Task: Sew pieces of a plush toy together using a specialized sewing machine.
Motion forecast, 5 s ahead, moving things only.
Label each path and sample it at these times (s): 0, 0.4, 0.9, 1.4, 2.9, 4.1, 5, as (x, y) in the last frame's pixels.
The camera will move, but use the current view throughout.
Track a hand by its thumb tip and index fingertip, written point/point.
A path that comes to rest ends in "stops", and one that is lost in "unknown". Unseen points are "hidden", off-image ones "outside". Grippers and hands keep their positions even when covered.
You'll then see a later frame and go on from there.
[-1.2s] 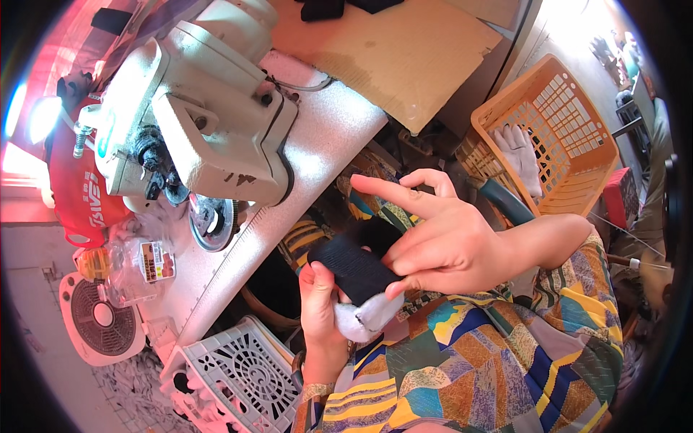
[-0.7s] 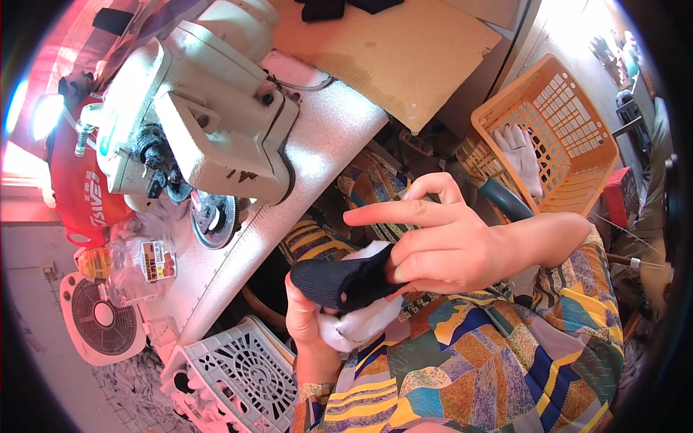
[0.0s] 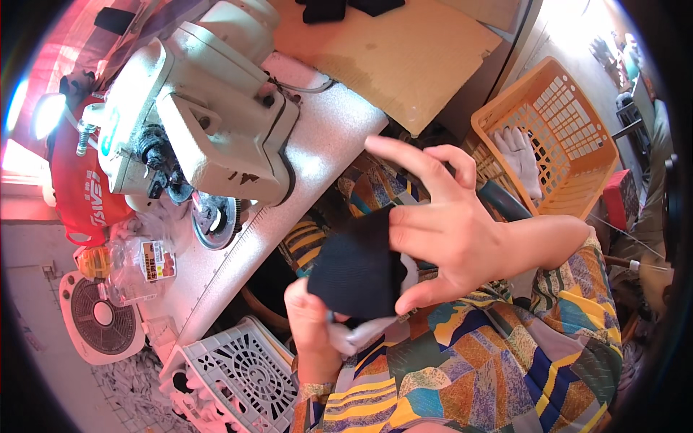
black ribbed cuff: (355, 271) (379, 158) (366, 294) (334, 267) (335, 283) (317, 290) (204, 221)
white fleece glove: (370, 327) (374, 267) (332, 246) (320, 242) (311, 266) (304, 258) (219, 259)
left hand: (301, 297)/(348, 279) (355, 311)/(345, 290) (341, 334)/(351, 317) (312, 307)/(310, 308) (343, 342)/(334, 339) (323, 335)/(313, 345) (207, 235)/(188, 248)
right hand: (388, 295)/(408, 245) (443, 212)/(378, 150) (409, 293)/(387, 310) (385, 291)/(358, 283) (384, 323)/(374, 305) (357, 295)/(376, 299) (250, 200)/(239, 191)

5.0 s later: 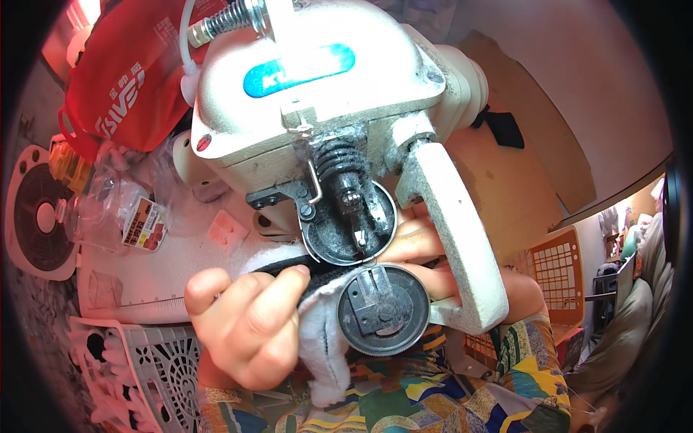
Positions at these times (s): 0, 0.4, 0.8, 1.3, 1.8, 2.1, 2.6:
black ribbed cuff: (314, 273) (326, 273) (329, 274) (330, 272) (320, 258) (318, 261) (349, 280)
white fleece glove: (323, 330) (340, 339) (343, 334) (344, 302) (333, 300) (333, 302) (351, 318)
left hand: (307, 290)/(294, 307) (323, 289)/(317, 299) (315, 296)/(310, 290) (300, 314)/(294, 312) (278, 295)/(264, 291) (282, 301)/(268, 298) (311, 348)/(292, 334)
right hand: (383, 280)/(376, 264) (401, 271)/(400, 246) (514, 290)/(526, 273) (358, 334)/(364, 310) (365, 335)/(359, 307) (365, 330)/(365, 299) (374, 333)/(379, 297)

